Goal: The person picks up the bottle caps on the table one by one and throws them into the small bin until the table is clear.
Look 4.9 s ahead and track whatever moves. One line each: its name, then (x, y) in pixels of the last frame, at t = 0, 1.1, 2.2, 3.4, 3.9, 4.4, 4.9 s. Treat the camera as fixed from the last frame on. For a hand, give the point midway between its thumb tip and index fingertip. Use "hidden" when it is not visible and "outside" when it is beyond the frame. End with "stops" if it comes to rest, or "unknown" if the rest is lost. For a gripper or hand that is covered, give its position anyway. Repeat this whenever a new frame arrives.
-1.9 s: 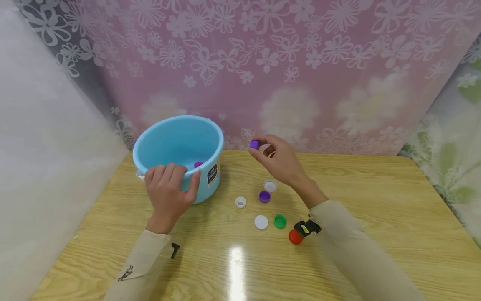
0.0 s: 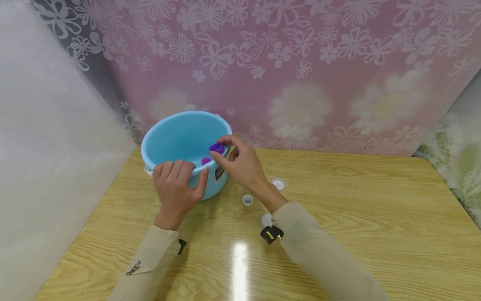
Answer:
red bottle cap: (305, 237) (305, 237) (305, 237) (309, 239) (309, 235) (310, 210) (299, 172)
right hand: (220, 148) (264, 155) (303, 241) (308, 242) (308, 236) (313, 208) (307, 171)

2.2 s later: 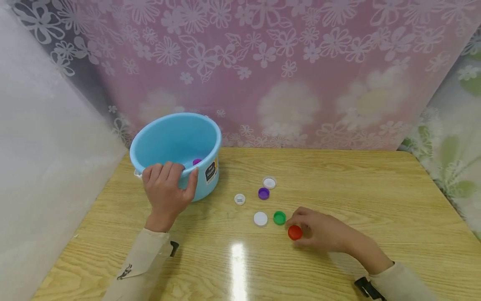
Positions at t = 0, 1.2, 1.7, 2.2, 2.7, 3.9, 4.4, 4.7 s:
red bottle cap: (295, 232) (299, 234) (299, 231) (299, 206) (286, 169) (225, 123) (210, 126) (209, 127)
right hand: (294, 236) (299, 238) (298, 232) (301, 204) (294, 168) (231, 124) (216, 126) (214, 127)

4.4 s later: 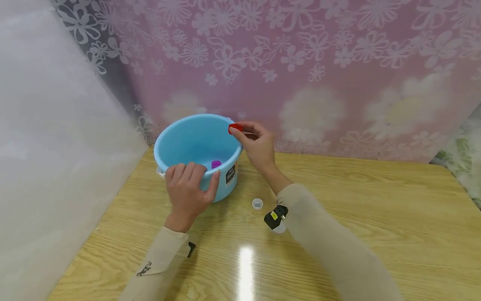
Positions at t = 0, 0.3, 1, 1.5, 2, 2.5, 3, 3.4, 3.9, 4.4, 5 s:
white bottle cap: (289, 189) (289, 189) (289, 189) (289, 189) (289, 189) (289, 189) (289, 190) (290, 191) (290, 191) (288, 181) (268, 145)
right hand: (240, 128) (238, 129) (238, 130) (269, 129) (306, 157) (300, 183) (291, 188) (293, 191) (293, 190) (292, 179) (273, 145)

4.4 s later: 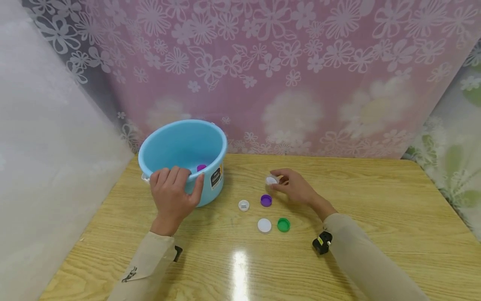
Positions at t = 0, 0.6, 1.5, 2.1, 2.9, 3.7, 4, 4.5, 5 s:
white bottle cap: (271, 181) (249, 147) (214, 149) (209, 152) hidden hidden hidden hidden hidden
right hand: (275, 179) (254, 146) (217, 149) (212, 152) (218, 153) (255, 166) (266, 178) (281, 206) (287, 225)

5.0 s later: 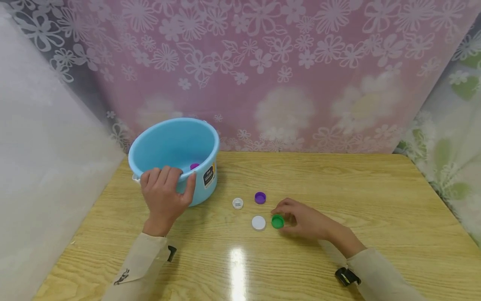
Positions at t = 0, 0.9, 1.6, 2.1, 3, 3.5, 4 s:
green bottle cap: (278, 221) (279, 222) (260, 178) (237, 145) (205, 148) (203, 152) hidden
right hand: (280, 222) (280, 223) (264, 178) (242, 145) (209, 149) (207, 151) (212, 151)

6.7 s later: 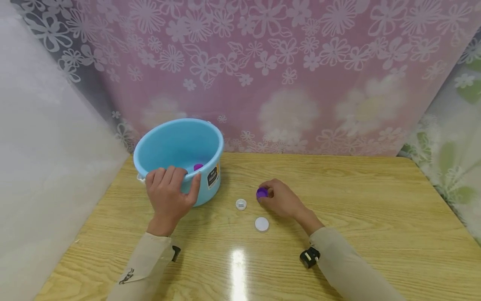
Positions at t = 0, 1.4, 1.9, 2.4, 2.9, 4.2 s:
purple bottle cap: (262, 193) (216, 122) (211, 129) (211, 130) (212, 130) hidden
right hand: (264, 194) (221, 123) (216, 129) (215, 129) (216, 128) (220, 129)

